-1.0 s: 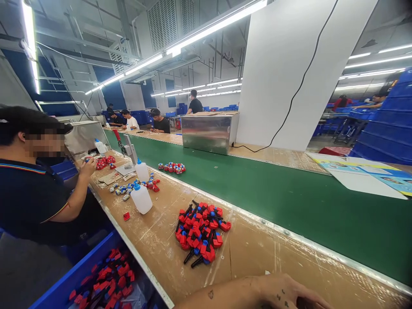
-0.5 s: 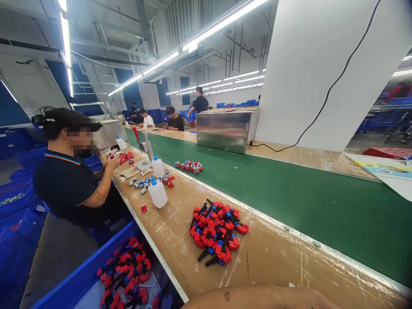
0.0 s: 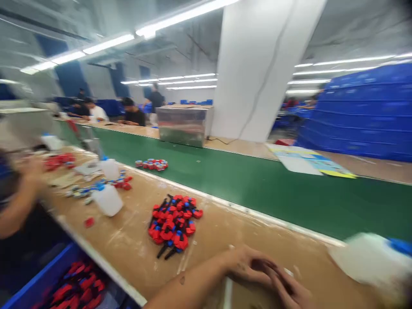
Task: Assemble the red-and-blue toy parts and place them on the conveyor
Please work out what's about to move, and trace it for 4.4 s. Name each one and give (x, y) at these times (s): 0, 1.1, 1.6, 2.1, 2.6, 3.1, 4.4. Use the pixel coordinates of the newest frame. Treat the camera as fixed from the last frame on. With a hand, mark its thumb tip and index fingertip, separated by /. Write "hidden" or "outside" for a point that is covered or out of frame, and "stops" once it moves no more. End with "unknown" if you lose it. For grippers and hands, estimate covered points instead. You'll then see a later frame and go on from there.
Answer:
left hand: (276, 286)/(281, 269) (269, 273)/(273, 260) (273, 276)/(279, 263) (276, 279)/(283, 266) (275, 277)/(281, 263) (273, 275)/(279, 263) (273, 287)/(277, 263)

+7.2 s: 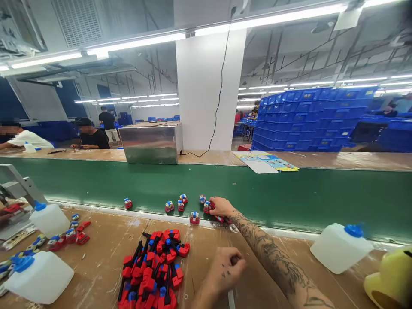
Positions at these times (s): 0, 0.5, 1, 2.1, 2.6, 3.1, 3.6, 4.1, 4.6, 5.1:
red-and-blue toy body: (183, 199) (183, 199) (183, 199) (217, 195) (224, 227) (270, 252) (289, 271) (286, 253) (302, 259) (299, 258)
red-and-blue toy body: (128, 203) (128, 203) (128, 203) (128, 203) (128, 203) (128, 203) (150, 204) (173, 206) (205, 224) (207, 228)
bunch of red-and-blue toy bodies: (175, 206) (175, 206) (175, 206) (201, 200) (206, 215) (214, 237) (211, 240) stops
left hand: (243, 258)/(242, 263) (213, 214)/(210, 201) (217, 230)/(218, 221) (210, 201)/(208, 197) (211, 206)/(210, 205) (221, 234)/(217, 235) (179, 206)/(176, 198) (178, 208)/(177, 205) (207, 229)/(209, 226) (208, 234)/(210, 225)
right hand: (209, 211)/(211, 206) (219, 219)/(222, 207) (231, 241)/(229, 228) (215, 195)/(215, 190) (232, 242)/(222, 223) (269, 261)/(266, 229) (288, 285)/(289, 244) (294, 268)/(278, 233) (320, 269)/(280, 243) (309, 254)/(272, 245)

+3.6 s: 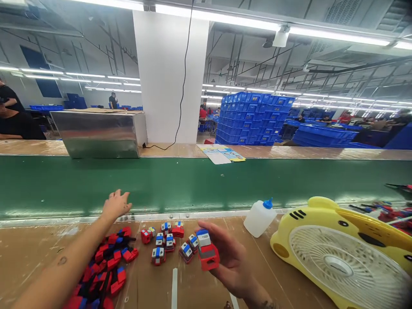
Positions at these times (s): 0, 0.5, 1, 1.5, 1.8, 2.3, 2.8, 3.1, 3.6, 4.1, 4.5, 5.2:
red-and-blue toy body: (207, 251) (208, 231) (220, 235) (222, 235) (211, 259) (204, 261) (198, 267) (196, 270) (190, 269) (170, 268) (169, 273) (169, 273)
red-and-blue toy body: (194, 242) (194, 242) (194, 242) (194, 242) (194, 242) (194, 242) (194, 242) (194, 242) (194, 242) (193, 242) (199, 237) (201, 258)
red-and-blue toy body: (102, 206) (128, 204) (159, 218) (160, 222) (158, 225) stops
left hand: (130, 203)/(129, 196) (130, 206)/(130, 203) (159, 223)/(162, 219) (159, 227)/(163, 218) (167, 231)/(171, 224) (165, 256)/(168, 252) (194, 290)/(192, 261) (190, 284)/(196, 263) (185, 286)/(188, 265) (166, 279)/(174, 265) (162, 284)/(175, 264) (163, 281)/(175, 263)
right hand: (207, 263)/(210, 227) (213, 247)/(208, 217) (230, 243)/(208, 226) (227, 230)/(203, 228) (207, 278)/(205, 240) (202, 270)/(199, 245) (200, 279)/(190, 245) (199, 283)/(188, 247) (188, 294)/(186, 239) (196, 252)/(185, 236) (195, 250)/(190, 226) (201, 293)/(195, 240)

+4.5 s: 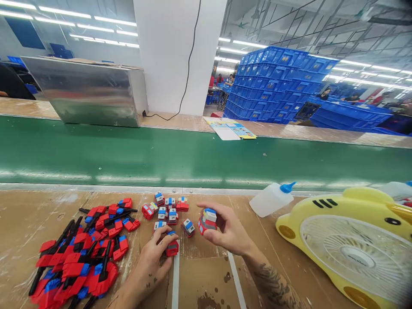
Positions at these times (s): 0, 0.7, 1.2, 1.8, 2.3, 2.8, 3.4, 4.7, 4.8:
red-and-blue toy body: (171, 245) (171, 245) (171, 248) (172, 247) (173, 255) (178, 238) stops
red-and-blue toy body: (207, 221) (214, 250) (219, 258) (243, 245) (218, 205) (200, 222) (204, 228) (232, 250) (232, 251)
red-and-blue toy arm with black rod: hidden hidden hidden hidden hidden hidden (90, 303) outside outside
left hand: (164, 255)/(178, 239) (165, 253)/(178, 238) (164, 256)/(177, 236) (163, 254)/(177, 236) (171, 265)/(180, 247) (170, 255)/(179, 240) (96, 303)/(90, 285) outside outside
right hand: (202, 234)/(197, 207) (214, 294)/(205, 228) outside/(210, 231) (233, 220)/(214, 229) (221, 206)/(218, 195) (198, 231)/(193, 220) (203, 236)/(203, 231) (238, 245)/(225, 239) (236, 245)/(224, 240)

